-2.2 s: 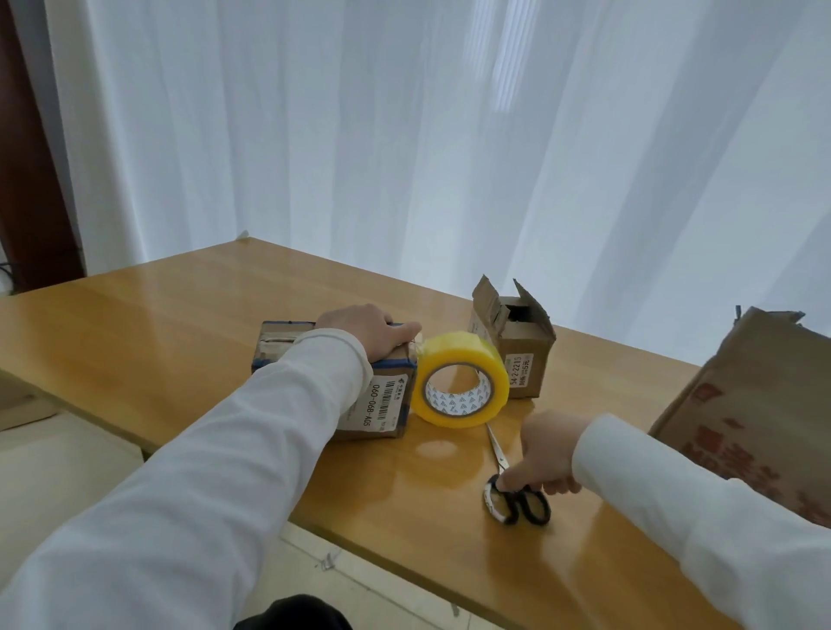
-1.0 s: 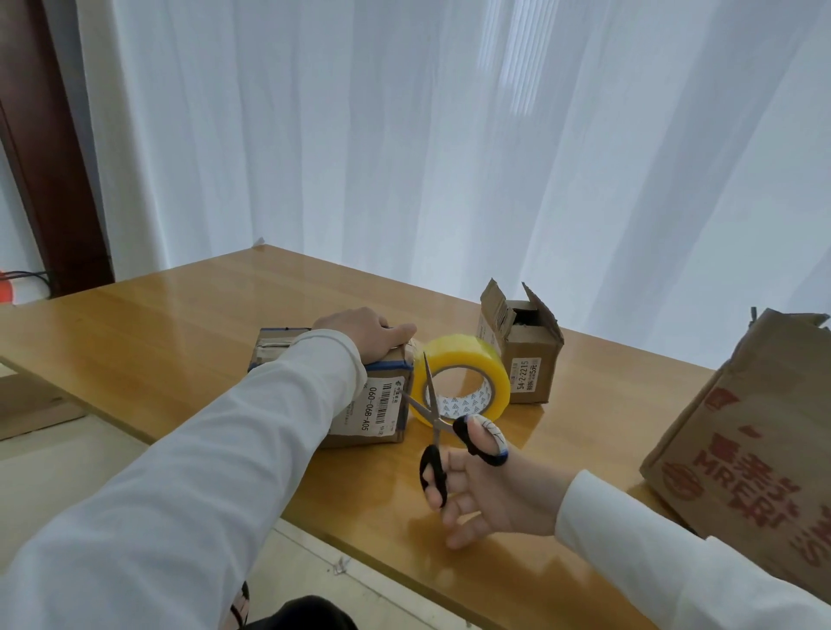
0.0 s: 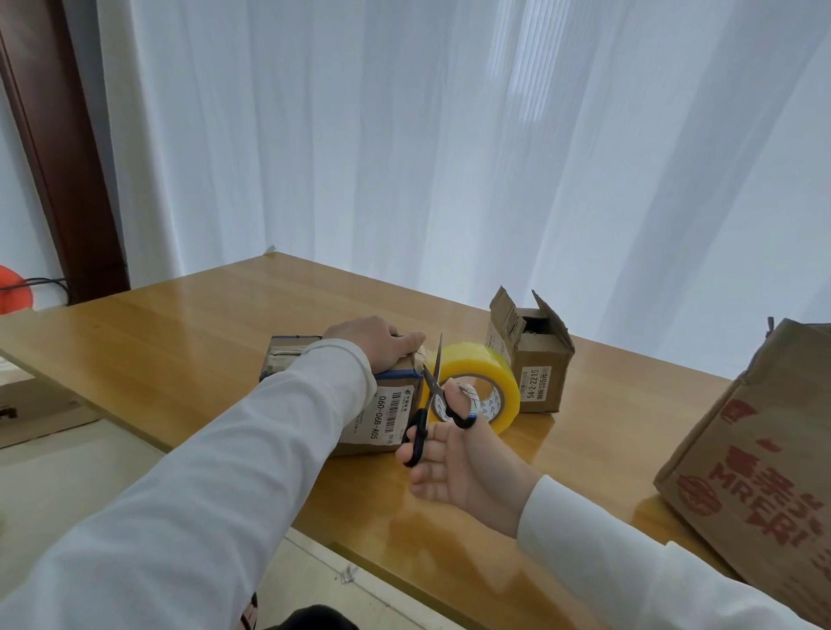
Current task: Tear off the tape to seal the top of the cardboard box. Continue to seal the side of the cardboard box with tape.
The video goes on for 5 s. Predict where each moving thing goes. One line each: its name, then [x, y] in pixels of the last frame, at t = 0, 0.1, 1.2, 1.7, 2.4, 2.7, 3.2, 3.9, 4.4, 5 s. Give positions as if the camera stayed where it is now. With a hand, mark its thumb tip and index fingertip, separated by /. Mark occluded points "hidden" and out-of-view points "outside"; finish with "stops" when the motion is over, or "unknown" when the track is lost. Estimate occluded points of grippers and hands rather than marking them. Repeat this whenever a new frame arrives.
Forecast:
black-handled scissors: [434, 388] [432, 387] [529, 345] [527, 447] stops
yellow tape roll: [473, 388] [473, 388] [473, 388] [473, 388] [491, 393] [503, 395] [511, 360] [391, 296] [366, 306] [364, 303]
left hand: [424, 331]/[399, 353] [424, 331]/[398, 356] [430, 329]/[398, 351] [434, 340]/[394, 359] [434, 345]/[393, 361] [414, 355]/[405, 368] [478, 292]/[456, 354] [347, 254]/[352, 304] [324, 300]/[315, 315] [312, 307]/[307, 328]
right hand: [441, 383]/[400, 436] [439, 382]/[400, 434] [523, 355]/[527, 386] [565, 439]/[583, 446] [527, 338]/[505, 366] [532, 339]/[520, 368] [539, 296]/[538, 336] [379, 217]/[395, 243] [338, 233]/[362, 249] [333, 222]/[355, 250]

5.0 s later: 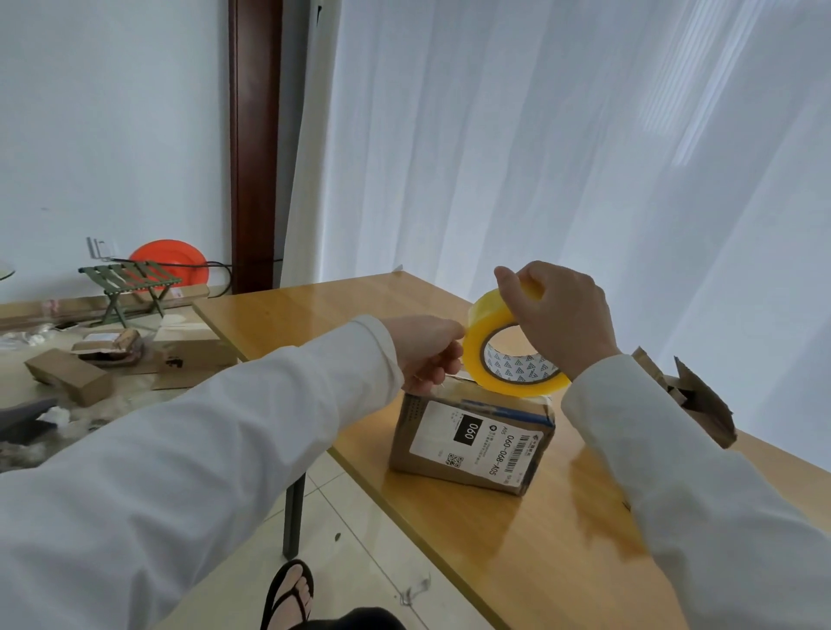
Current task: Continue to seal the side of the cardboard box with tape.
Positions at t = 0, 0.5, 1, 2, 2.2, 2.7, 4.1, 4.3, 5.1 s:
yellow tape roll: [517, 344] [513, 337] [508, 347] [499, 349] [497, 351] [507, 350] [478, 349] stops
left hand: [460, 336]/[457, 356] [454, 323]/[454, 340] [449, 334]/[448, 345] [442, 341]/[441, 352] [438, 345]/[437, 358] [421, 291]/[419, 294] [393, 308]/[399, 361] [417, 302]/[425, 365] [428, 325]/[418, 347]
right hand: [501, 265]/[512, 292] [499, 252]/[524, 294] [493, 265]/[518, 304] [483, 269]/[498, 297] [480, 269]/[495, 293] [498, 275]/[510, 304] [446, 275]/[463, 301] stops

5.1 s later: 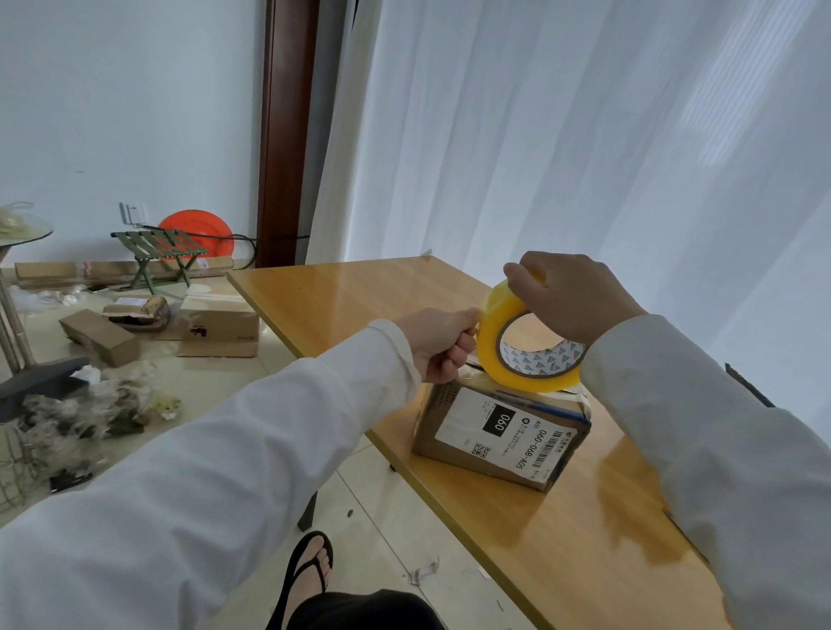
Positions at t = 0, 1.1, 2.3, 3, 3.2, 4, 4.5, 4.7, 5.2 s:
yellow tape roll: [534, 338] [507, 321] [538, 334] [533, 334] [532, 332] [649, 370] [688, 398] [689, 398] [695, 405]
cardboard box with blue edges and white labels: [503, 427] [503, 427] [503, 427] [503, 427] [515, 428] [525, 432] [534, 433] [538, 434] [541, 435]
left hand: [479, 310]/[470, 332] [423, 347]/[420, 365] [429, 358]/[430, 388] [435, 374]/[433, 381] [454, 332]/[456, 349] [460, 351]/[454, 358] [468, 353]/[463, 359] [472, 357]/[466, 357] [484, 357]/[471, 360]
right hand: [508, 258]/[523, 289] [527, 299]/[524, 274] [541, 306]/[526, 282] [533, 303]/[521, 283] [521, 306]/[515, 280] [575, 318]/[607, 334] [608, 334]/[642, 354] [607, 343]/[637, 357] [623, 346]/[650, 371]

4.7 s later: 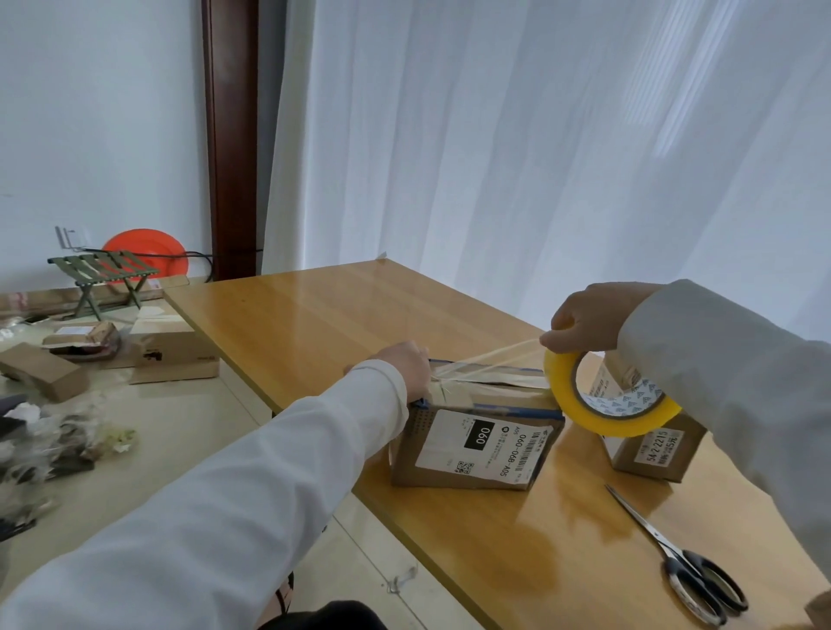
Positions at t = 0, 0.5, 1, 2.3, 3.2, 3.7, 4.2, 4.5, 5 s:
black-handled scissors: [669, 548] [669, 548] [669, 548] [669, 548] [669, 548] [669, 548] [649, 533] [646, 532] [593, 468]
yellow tape roll: [612, 377] [616, 382] [620, 387] [603, 431] [558, 427] [566, 434] stops
cardboard box with blue edges and white labels: [476, 426] [479, 427] [486, 425] [482, 422] [436, 431] stops
left hand: [409, 356]/[406, 357] [421, 355]/[411, 359] [418, 359]/[413, 353] [475, 353]/[441, 354] [484, 352]/[462, 382] [481, 350]/[461, 380] [467, 348]/[449, 378] stops
right hand: [535, 330]/[565, 342] [549, 332]/[578, 354] [569, 326]/[571, 344] [549, 362]/[551, 384] [531, 361]/[532, 392] [587, 393]/[601, 424] [666, 550]/[679, 533] [670, 556]/[672, 547] [576, 488]/[590, 519]

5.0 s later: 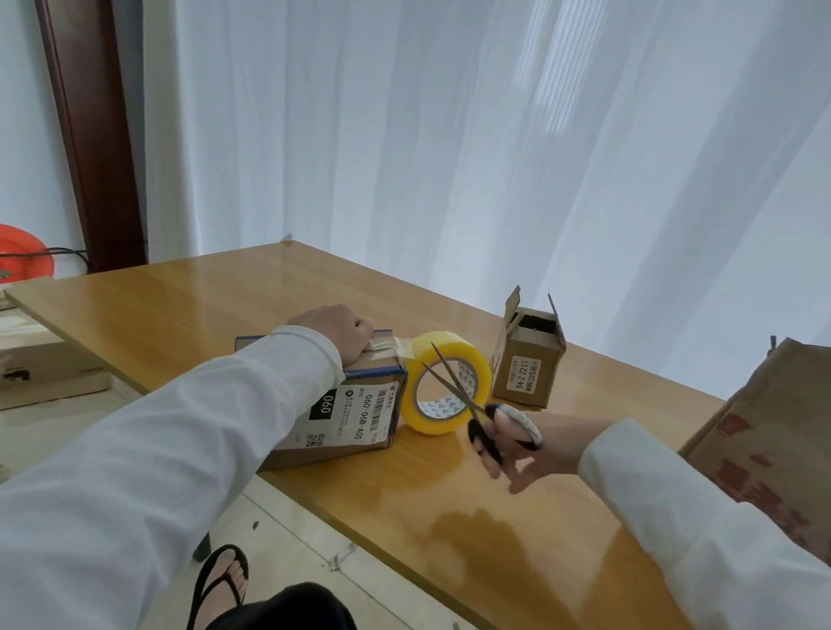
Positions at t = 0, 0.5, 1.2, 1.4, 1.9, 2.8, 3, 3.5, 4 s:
black-handled scissors: [473, 407] [447, 407] [415, 376] [415, 378] [431, 402] [523, 440] stops
left hand: [368, 315]/[354, 347] [366, 315]/[351, 347] [365, 314]/[350, 342] [364, 315]/[350, 342] [366, 316]/[351, 347] [366, 317]/[353, 346] [373, 318]/[356, 350] [382, 322]/[364, 352] [416, 353]/[366, 363]
right hand: [459, 426]/[478, 453] [462, 409]/[442, 461] [419, 370]/[402, 424] [421, 375]/[406, 422] [431, 392]/[416, 463] [420, 314]/[408, 316] [409, 334]/[397, 340] [404, 339]/[401, 343] [427, 342]/[425, 348]

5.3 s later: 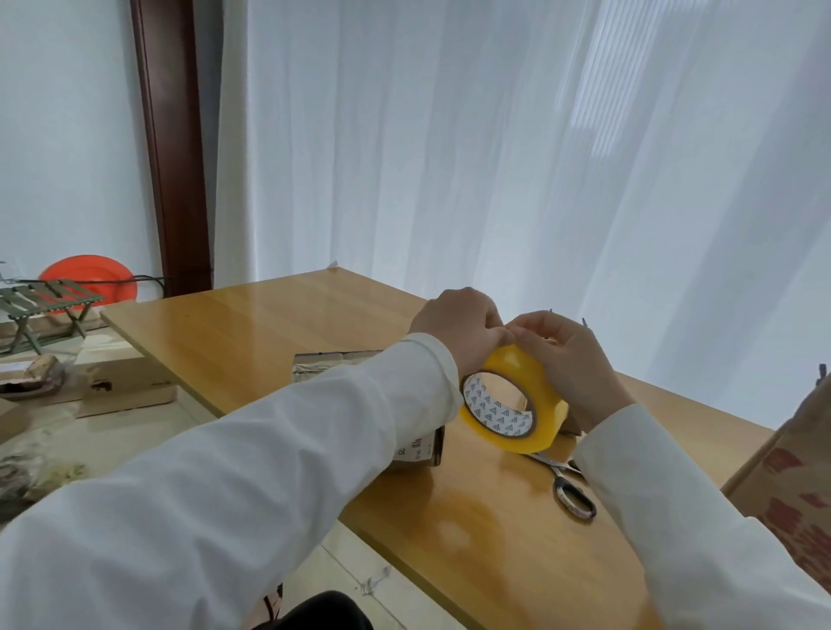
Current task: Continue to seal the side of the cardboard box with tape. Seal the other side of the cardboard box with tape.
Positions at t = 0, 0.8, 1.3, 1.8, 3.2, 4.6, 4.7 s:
yellow tape roll: [510, 399] [539, 289] [326, 296] [375, 322] [434, 356] [394, 333] [397, 330]
cardboard box with blue edges and white labels: [377, 413] [377, 413] [377, 413] [377, 413] [381, 422] [383, 440] [383, 440]
left hand: [512, 324]/[496, 334] [471, 286]/[477, 307] [305, 310]/[304, 330] [276, 358]/[278, 378] [319, 323]/[325, 342] [279, 312]/[291, 321] [282, 313]/[294, 325]
right hand: [510, 321]/[504, 327] [554, 278]/[565, 282] [422, 219]/[402, 272] [387, 261]/[429, 282] [463, 273]/[468, 326] [435, 255]/[435, 291] [436, 266]/[435, 299]

